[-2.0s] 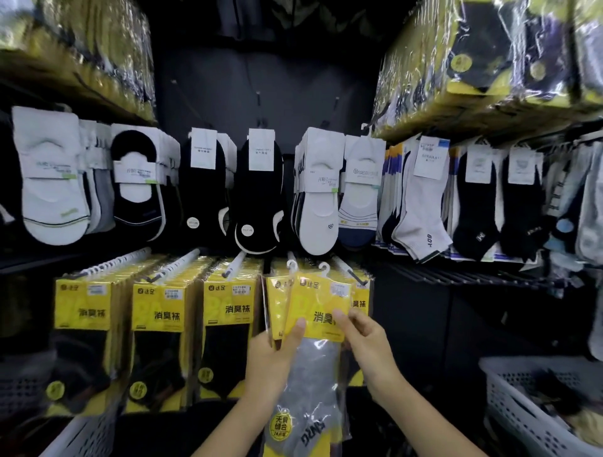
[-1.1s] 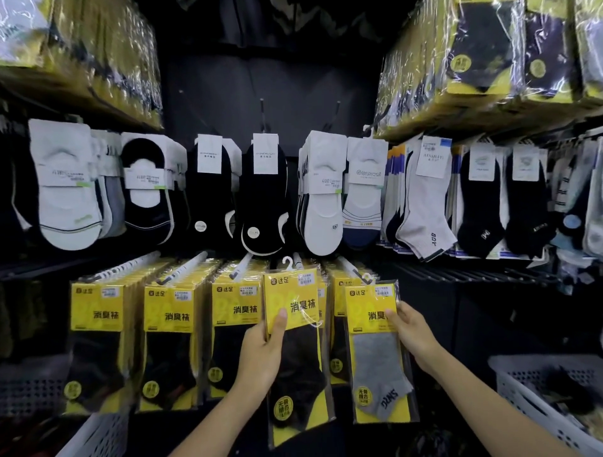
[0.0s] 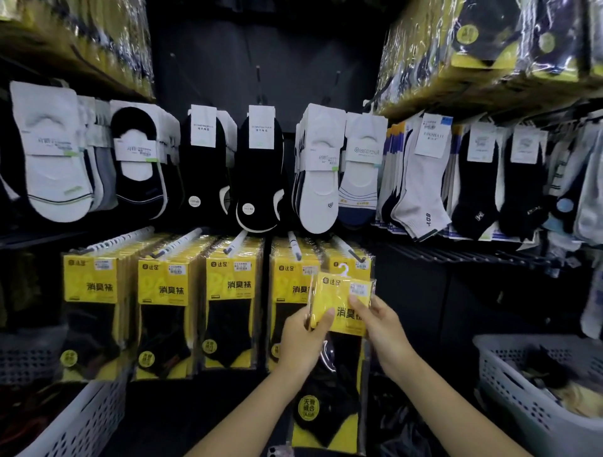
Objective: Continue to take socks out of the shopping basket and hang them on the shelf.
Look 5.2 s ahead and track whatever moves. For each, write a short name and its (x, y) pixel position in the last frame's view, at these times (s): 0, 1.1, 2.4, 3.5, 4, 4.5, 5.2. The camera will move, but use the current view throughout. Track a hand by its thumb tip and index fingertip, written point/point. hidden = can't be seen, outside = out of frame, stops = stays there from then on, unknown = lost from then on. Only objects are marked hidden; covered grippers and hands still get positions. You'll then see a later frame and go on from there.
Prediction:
black socks in yellow pack: (332, 363) (356, 311) (363, 321) stops
left hand: (335, 306)/(337, 315) (344, 296)/(328, 281) outside outside outside outside outside
right hand: (350, 296)/(344, 292) (361, 276)/(367, 278) outside outside outside outside outside

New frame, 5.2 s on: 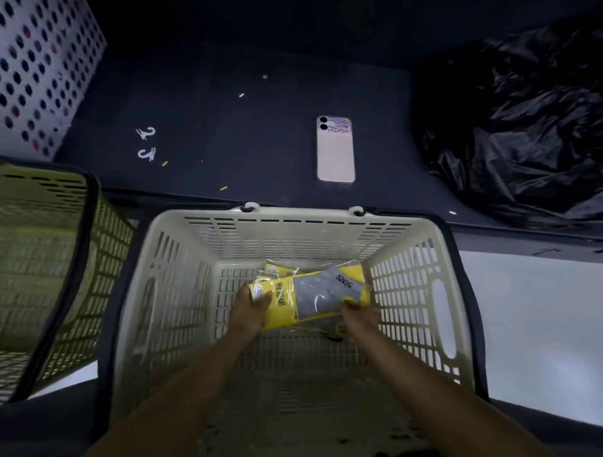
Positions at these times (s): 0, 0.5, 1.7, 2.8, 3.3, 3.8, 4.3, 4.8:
gray socks in yellow pack: (309, 297) (304, 309) hidden hidden hidden hidden hidden hidden
gray socks in yellow pack: (316, 324) (324, 358) hidden hidden hidden hidden hidden hidden
left hand: (271, 292)/(261, 287) (257, 306)/(243, 292) unknown
right hand: (340, 301)/(362, 297) (345, 310)/(340, 306) unknown

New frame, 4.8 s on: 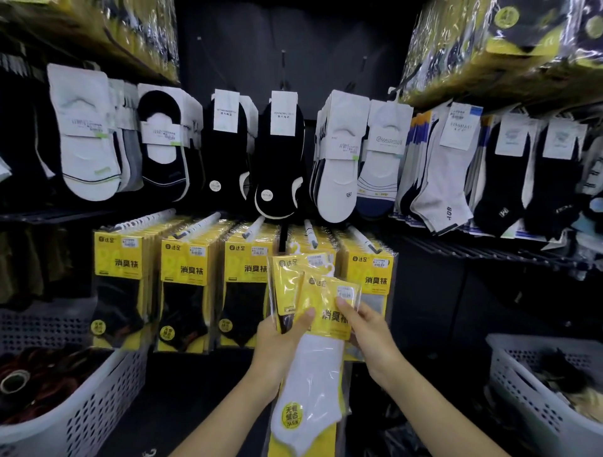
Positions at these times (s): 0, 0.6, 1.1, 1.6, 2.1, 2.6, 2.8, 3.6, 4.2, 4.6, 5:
white socks in yellow pack: (314, 367) (382, 321) (361, 311) (381, 310) (381, 310) hidden hidden hidden hidden hidden hidden
black socks in yellow pack: (287, 302) (282, 327) (287, 331) (342, 349) (390, 326) (372, 314) stops
left hand: (313, 308)/(314, 306) (271, 283)/(268, 306) (280, 288)/(275, 310) (344, 307)/(346, 311) (378, 294)/(363, 285) (358, 279)/(334, 261) (365, 269)/(340, 249) (369, 286)/(343, 265) (304, 268)/(282, 249) (305, 265)/(286, 243) (303, 269)/(283, 246)
right hand: (337, 299)/(329, 300) (398, 273)/(393, 271) (385, 279)/(392, 285) (359, 294)/(354, 293) (400, 278)/(392, 276) (377, 271)/(394, 262) (370, 268)/(373, 257) (372, 287)/(389, 265) (319, 271)/(337, 258) (308, 263)/(328, 251) (309, 275)/(328, 258)

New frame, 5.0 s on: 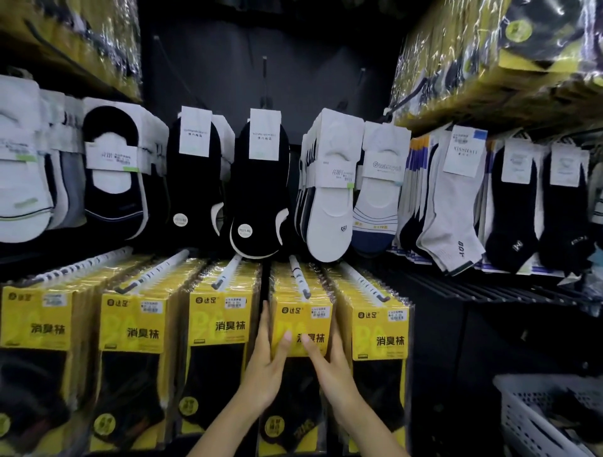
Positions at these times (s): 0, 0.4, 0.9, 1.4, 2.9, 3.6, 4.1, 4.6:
left hand: (294, 330)/(266, 294) (296, 340)/(265, 302) (210, 331)/(184, 303) (210, 307)/(196, 280) (102, 330)/(79, 303) (129, 336)/(121, 314) (91, 360)/(73, 318) (5, 343)/outside
right hand: (301, 333)/(322, 306) (302, 340)/(330, 310) (238, 342)/(258, 308) (220, 307)/(252, 288) (132, 335)/(177, 308) (149, 331)/(186, 323) (141, 338)/(178, 316) (31, 349)/(76, 308)

